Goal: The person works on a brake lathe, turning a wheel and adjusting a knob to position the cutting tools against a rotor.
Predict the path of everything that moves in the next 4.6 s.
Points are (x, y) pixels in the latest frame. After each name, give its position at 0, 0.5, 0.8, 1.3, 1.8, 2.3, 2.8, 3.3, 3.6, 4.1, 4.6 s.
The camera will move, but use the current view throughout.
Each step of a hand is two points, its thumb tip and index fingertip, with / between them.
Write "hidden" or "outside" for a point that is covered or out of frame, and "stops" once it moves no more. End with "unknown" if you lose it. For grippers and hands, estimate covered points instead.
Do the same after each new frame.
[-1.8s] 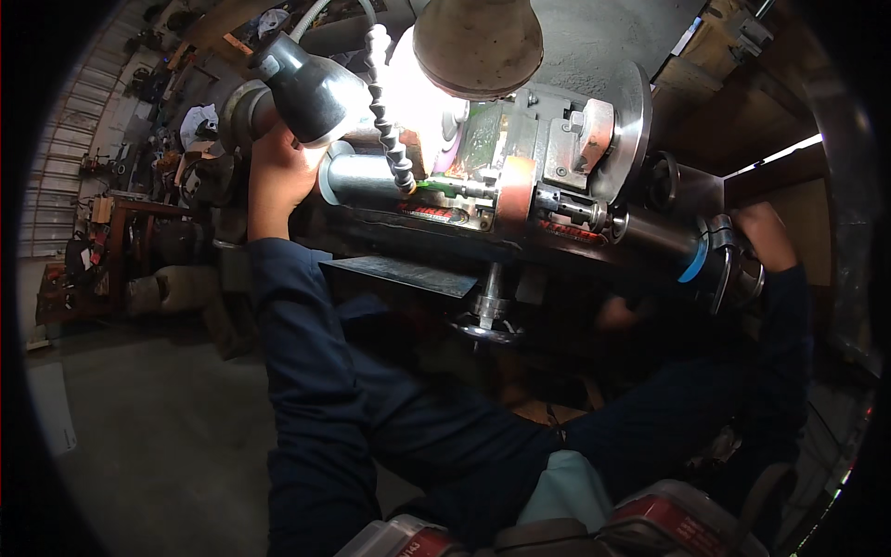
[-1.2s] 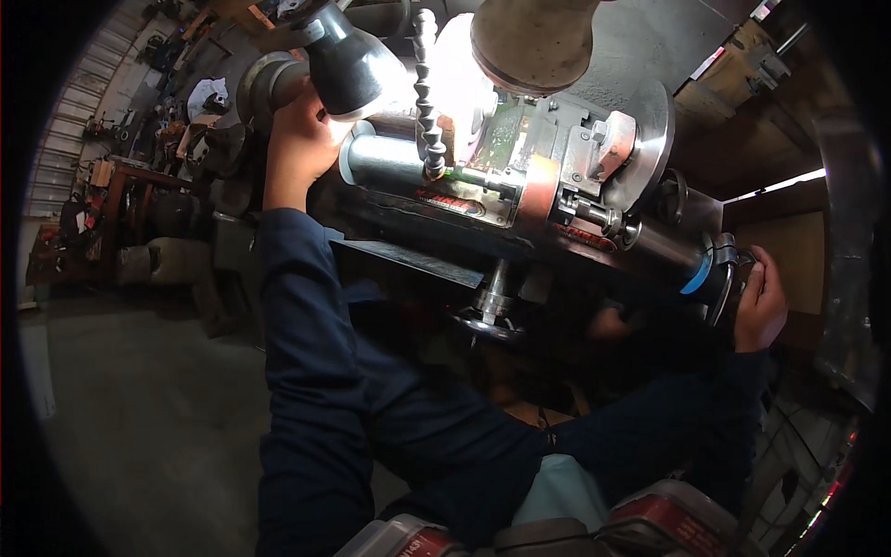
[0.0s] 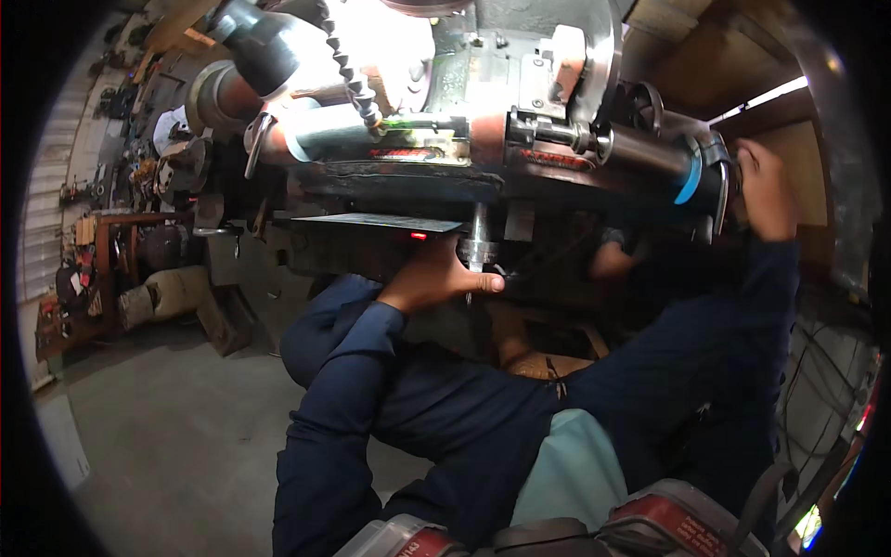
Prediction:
swinging camshaft cradle with lever: (487, 139) (478, 141) (477, 139) (484, 142) (486, 146) (497, 143) (506, 140) (514, 137) (525, 136) (526, 138) (518, 140)
left hand: (500, 287)/(472, 230) (488, 286)/(481, 247) (454, 280)/(469, 240) (492, 286)/(478, 244) (463, 282)/(465, 235) (453, 277)/(464, 240) (451, 271)/(468, 240) (482, 279)/(477, 243) (494, 284)/(484, 239) (494, 289)/(482, 241) (490, 292)/(483, 243)
right hand: (745, 147)/(744, 144) (753, 154)/(749, 145) (760, 187)/(761, 163) (757, 204)/(768, 182) (752, 156)/(749, 147) (714, 140)/(715, 149) (718, 138)/(719, 147) (779, 193)/(763, 174) (756, 192)/(735, 182) (753, 133)/(732, 128) (781, 173)/(765, 161)

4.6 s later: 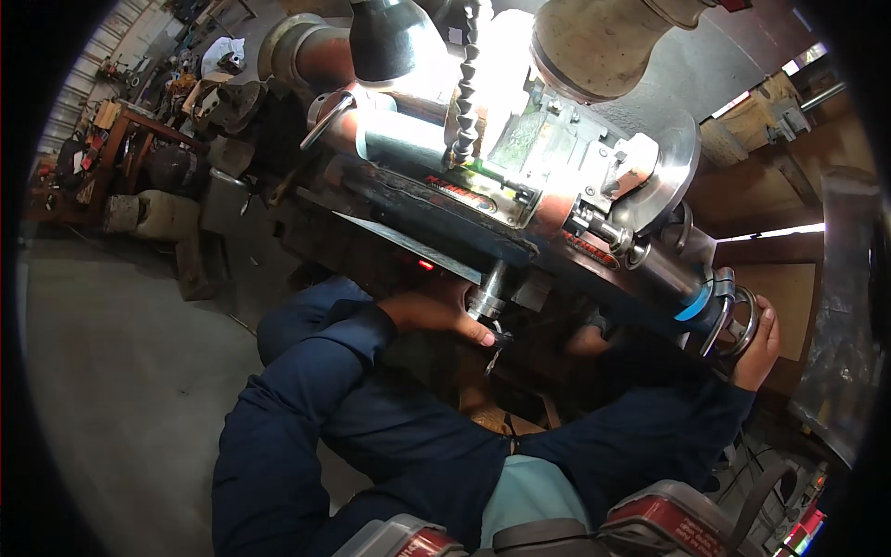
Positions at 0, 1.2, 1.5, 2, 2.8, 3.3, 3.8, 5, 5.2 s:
swinging camshaft cradle with lever: (553, 209) (504, 192) (512, 202) (541, 207) (565, 199) (571, 202) (571, 209) stops
left hand: (487, 342)/(490, 293) (477, 340)/(489, 287) (460, 336)/(467, 287) (352, 97)/(347, 85) (371, 91)/(359, 82) (369, 94)/(357, 81) (364, 97)/(356, 79) (371, 88)/(359, 73) (366, 90)/(354, 78)
right hand: (772, 311)/(762, 296) (744, 285)/(737, 273) (771, 277)/(758, 267) (733, 331)/(727, 320) (739, 300)/(732, 290) (742, 328)/(736, 316) (768, 309)/(758, 299) (770, 282)/(757, 276) (752, 321)/(739, 311)

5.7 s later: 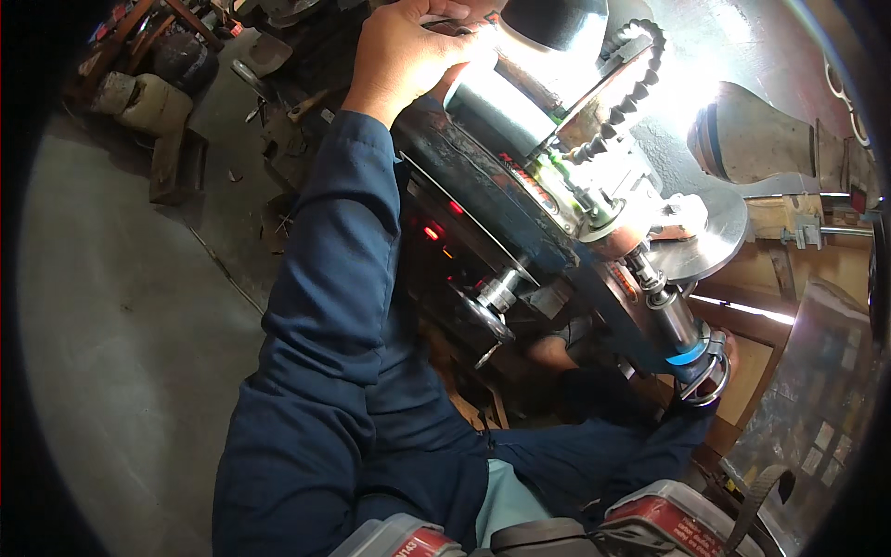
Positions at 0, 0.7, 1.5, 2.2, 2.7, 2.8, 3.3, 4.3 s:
large chrome spindle handwheel: (707, 379) (709, 378) (704, 377) (695, 405) (696, 397) (700, 390) (697, 382) (698, 394)
swinging camshaft cradle with lever: (621, 235) (617, 238) (616, 242) (611, 252) (609, 244) (607, 235) (606, 228) (595, 256)
left hand: (472, 36)/(466, 21) (474, 34)/(463, 19) (481, 45)/(482, 23) (469, 57)/(455, 51) (459, 42)/(452, 35) (461, 39)/(455, 24) (467, 36)/(460, 20) (453, 43)/(457, 24)
right hand: (723, 333)/(708, 321) (728, 377)/(719, 364) (725, 342)/(707, 324) (701, 430)/(718, 403) (738, 383)/(733, 351) (738, 378)/(732, 338) (738, 372)/(732, 330) (727, 364)/(707, 337)

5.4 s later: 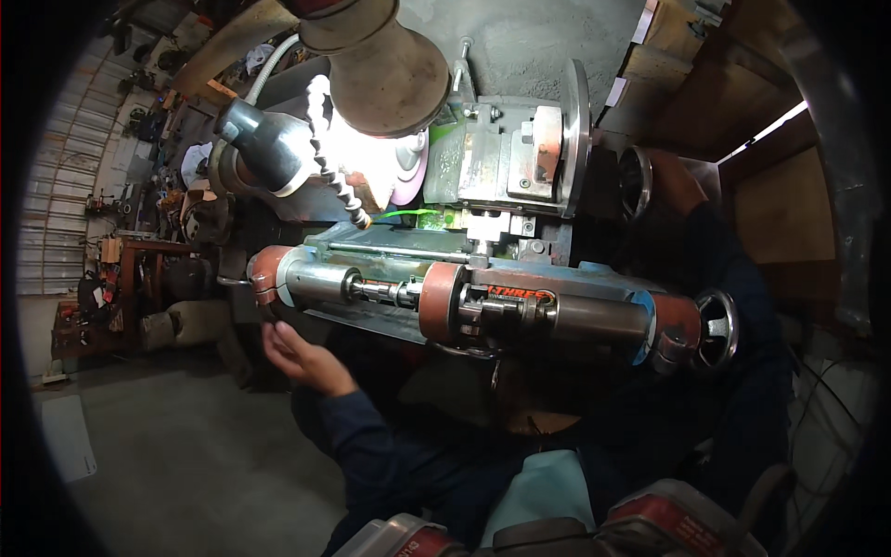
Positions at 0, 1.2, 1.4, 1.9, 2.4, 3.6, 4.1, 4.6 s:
spoked metal handwheel with crank: (633, 182) (631, 188) (640, 187) (645, 188) (628, 184) (637, 191) (627, 194) (617, 199)
left hand: (282, 324)/(272, 321) (455, 330)/(484, 325) (457, 331)/(502, 338) (515, 389)/(534, 364) (440, 341)/(425, 319) (502, 364)/(519, 362) (503, 351)/(510, 354) (494, 363)/(500, 355)
right hand: (649, 173)/(643, 160) (668, 208)/(656, 209) (658, 177)/(649, 176) (651, 204)/(649, 204) (648, 173)/(644, 168) (658, 206)/(659, 207) (640, 187)/(639, 189) (646, 208)/(641, 212)

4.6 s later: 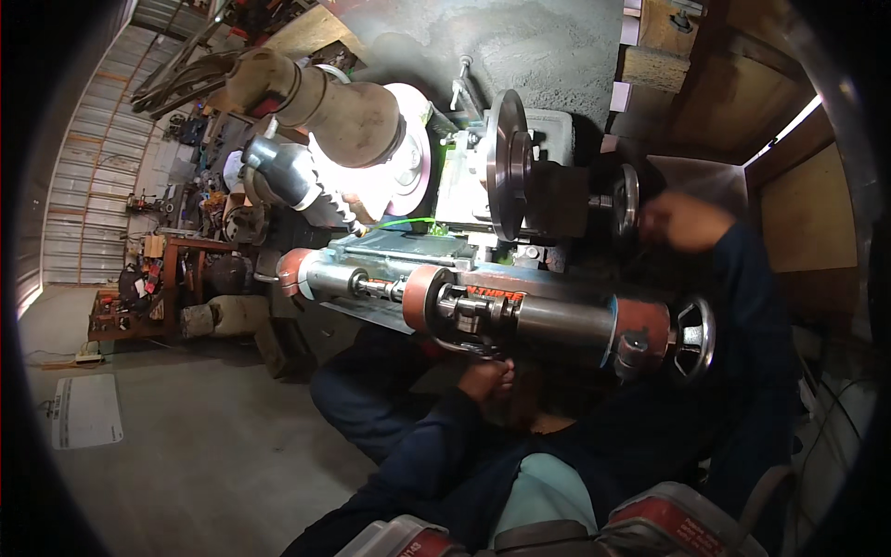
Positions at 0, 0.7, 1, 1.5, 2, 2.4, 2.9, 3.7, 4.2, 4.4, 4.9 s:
chrome feed handwheel with dial collar: (469, 348) (478, 350) (470, 351) (477, 348) (469, 336) (476, 339) (472, 341) (474, 344) (484, 334) (471, 345) (481, 341)
spoked metal handwheel with crank: (625, 203) (640, 207) (631, 205) (642, 208) (634, 198) (636, 204) (636, 207) (636, 208) (652, 210) (636, 208) (643, 212)
left hand: (504, 358)/(512, 351) (477, 331)/(479, 319) (492, 369)/(499, 362) (500, 348)/(502, 338) (445, 305)/(493, 312) (512, 370)/(484, 330) (483, 329)/(485, 316) (464, 345)/(472, 293) (513, 335)/(489, 298) (478, 353)/(482, 311) (510, 353)/(494, 301)
right hand: (653, 212)/(650, 217) (653, 243)/(653, 245) (654, 221)/(650, 219) (657, 250)/(653, 245) (652, 198)/(650, 192) (654, 234)/(648, 244) (657, 204)/(659, 208) (657, 209)/(657, 203) (657, 234)/(649, 233) (658, 202)/(656, 196) (659, 186)/(656, 187)

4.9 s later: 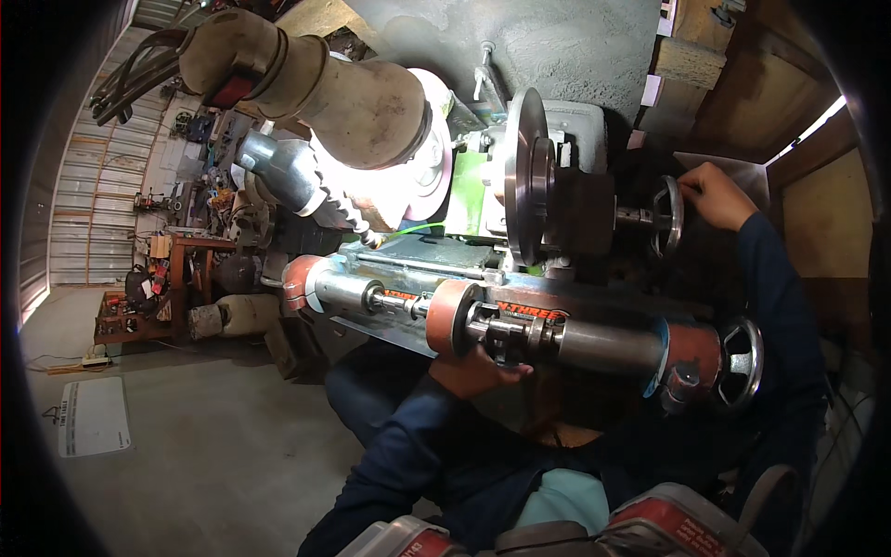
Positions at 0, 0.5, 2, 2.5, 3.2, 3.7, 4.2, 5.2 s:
left hand: (529, 374)/(510, 318) (531, 368)/(507, 310) (530, 365)/(516, 315) (486, 370)/(496, 298) (491, 367)/(501, 319) (496, 367)/(505, 321) stops
right hand: (684, 190)/(680, 190) (678, 214)/(670, 212) (689, 258)/(686, 262) (683, 210)/(681, 205) (702, 216)/(700, 213) (703, 217)/(702, 217) (694, 179)/(689, 175) (687, 183)/(684, 187)

